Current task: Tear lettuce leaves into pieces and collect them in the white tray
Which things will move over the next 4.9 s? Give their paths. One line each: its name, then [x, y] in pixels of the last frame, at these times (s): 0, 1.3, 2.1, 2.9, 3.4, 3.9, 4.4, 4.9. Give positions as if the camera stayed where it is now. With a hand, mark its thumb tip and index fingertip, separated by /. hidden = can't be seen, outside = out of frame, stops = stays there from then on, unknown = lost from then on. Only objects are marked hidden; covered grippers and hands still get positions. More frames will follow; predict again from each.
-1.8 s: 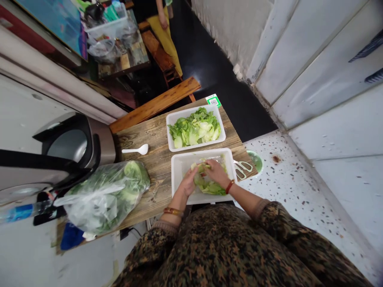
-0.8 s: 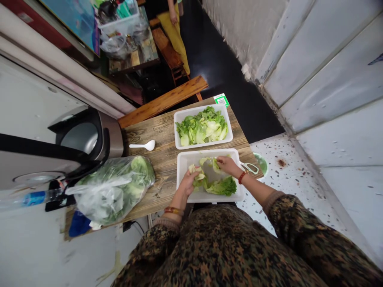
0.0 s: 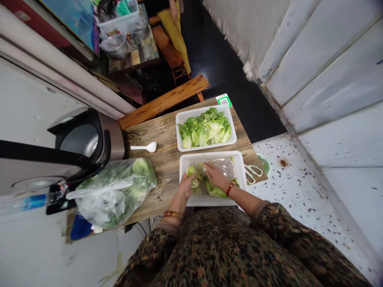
bunch of pale lettuce pieces: [193, 175] [192, 178] [196, 175] [195, 178] [203, 178] [203, 121] hidden hidden
left hand: [199, 173]/[196, 172] [198, 172]/[195, 169] [200, 171]/[200, 168] [199, 175]/[199, 169] [209, 173]/[209, 169] [209, 122]/[206, 116] [214, 128]/[208, 109] [200, 168]/[196, 164]
right hand: [206, 172]/[201, 167] [211, 172]/[209, 173] [217, 167]/[216, 161] [214, 168]/[211, 166] [208, 177]/[204, 173] [225, 180]/[220, 174] [234, 175]/[230, 168] [226, 193]/[223, 189]

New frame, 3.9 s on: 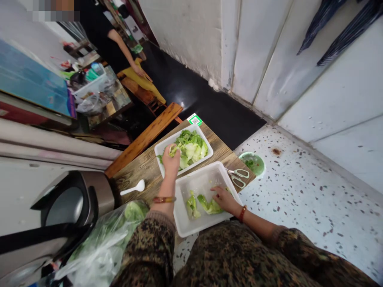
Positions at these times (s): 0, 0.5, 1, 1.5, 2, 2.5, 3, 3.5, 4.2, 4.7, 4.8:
bunch of green lettuce leaves: [212, 206] [212, 206] [212, 206] [206, 216] [194, 200] [177, 215] [186, 208] [171, 214] [167, 208] [164, 205] [164, 204]
left hand: [179, 150]/[176, 145] [190, 150]/[180, 136] [186, 194]/[183, 190] [207, 207]/[206, 200] [194, 202]/[194, 202] [188, 208]/[186, 208] [196, 201]/[196, 198] [185, 205]/[183, 205] [183, 201]/[180, 199] stops
right hand: [216, 196]/[210, 191] [221, 188]/[216, 183] [222, 209]/[219, 205] [207, 199]/[207, 200] [218, 197]/[213, 198] [216, 206]/[217, 205] [205, 201]/[200, 194] [207, 215]/[207, 214] [197, 197]/[194, 198] [203, 197]/[204, 198] [203, 194]/[204, 195]

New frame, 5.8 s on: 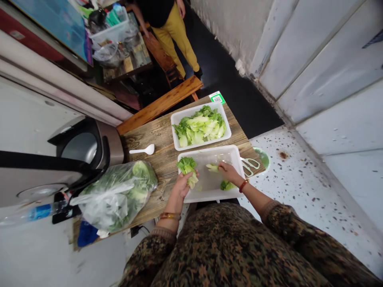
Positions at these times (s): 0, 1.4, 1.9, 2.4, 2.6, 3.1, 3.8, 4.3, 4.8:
bunch of green lettuce leaves: [189, 169] [192, 171] [195, 169] [190, 167] [189, 169] [186, 170] [186, 171] [195, 167] [184, 133]
left hand: [195, 172]/[192, 169] [199, 172]/[197, 171] [202, 173]/[199, 169] [196, 170]/[191, 164] [196, 173]/[192, 168] [192, 174]/[190, 171] [191, 174]/[188, 170] [201, 169]/[200, 167] [192, 140]/[186, 136]
right hand: [219, 167]/[219, 169] [225, 172]/[225, 174] [216, 163]/[217, 165] [224, 178]/[221, 176] [217, 175]/[217, 175] [212, 166]/[211, 165] [218, 180]/[216, 181] [210, 170]/[204, 166] [219, 172]/[214, 165]

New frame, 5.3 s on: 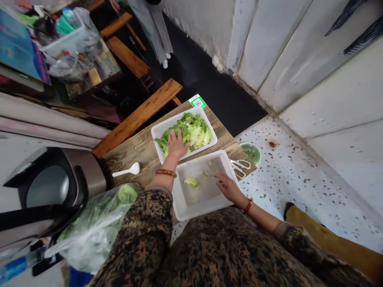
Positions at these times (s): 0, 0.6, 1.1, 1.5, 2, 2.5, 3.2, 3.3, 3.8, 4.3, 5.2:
small lettuce piece: [192, 183] [192, 183] [195, 182] [201, 183] [203, 187] [204, 185] hidden hidden hidden hidden hidden
clear plastic bag of lettuce: [99, 227] [99, 227] [99, 227] [99, 227] [99, 227] [99, 227] [99, 227] [99, 227] [99, 227] [106, 245] [106, 243]
left hand: [190, 144]/[179, 131] [180, 170]/[181, 164] [190, 189]/[188, 183] [200, 183]/[199, 182] [204, 184]/[205, 184] [205, 181]/[205, 186] [184, 167]/[180, 163] [176, 155]/[170, 149] [178, 175]/[171, 165] [102, 239]/[92, 237] [94, 255]/[94, 253]
right hand: [218, 183]/[213, 177] [205, 188]/[199, 187] [197, 184]/[196, 185] [203, 188]/[205, 183] [206, 181]/[205, 181] [218, 170]/[219, 173] [248, 160]/[245, 153] [242, 162]/[239, 155] [218, 180]/[216, 175] [202, 188]/[202, 182] [156, 213]/[157, 210]

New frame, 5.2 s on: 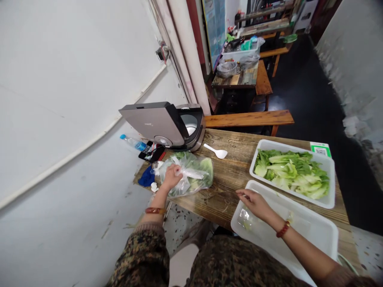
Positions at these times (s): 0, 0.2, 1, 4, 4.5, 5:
left hand: [180, 175]/[181, 173] [182, 176]/[180, 176] [143, 167]/[146, 170] unknown
right hand: [239, 196]/[235, 194] [210, 183]/[204, 178] [224, 153]/[224, 158] [216, 188]/[211, 186] [213, 189]/[210, 189] [218, 187]/[219, 190]

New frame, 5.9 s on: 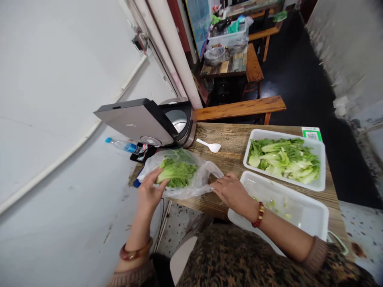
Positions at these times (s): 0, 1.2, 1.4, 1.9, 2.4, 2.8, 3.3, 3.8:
clear plastic bag of lettuce: [180, 175] [173, 172] stops
head of lettuce: [177, 172] [299, 193] [279, 198] [323, 217] [345, 222] [356, 223] outside hidden
dark outer lettuce leaf: hidden hidden hidden hidden hidden [322, 218] [337, 223] outside
left hand: [168, 179]/[164, 170] [301, 221]/[281, 193] [296, 226]/[278, 203] [323, 230]/[306, 211] [343, 247]/[320, 231] [351, 247]/[326, 227] [353, 250]/[329, 230] outside
right hand: [212, 190]/[214, 193] [299, 219]/[301, 200] [287, 238]/[296, 208] [341, 249]/[316, 220] [353, 249]/[330, 222] [375, 241]/[342, 220] outside unknown

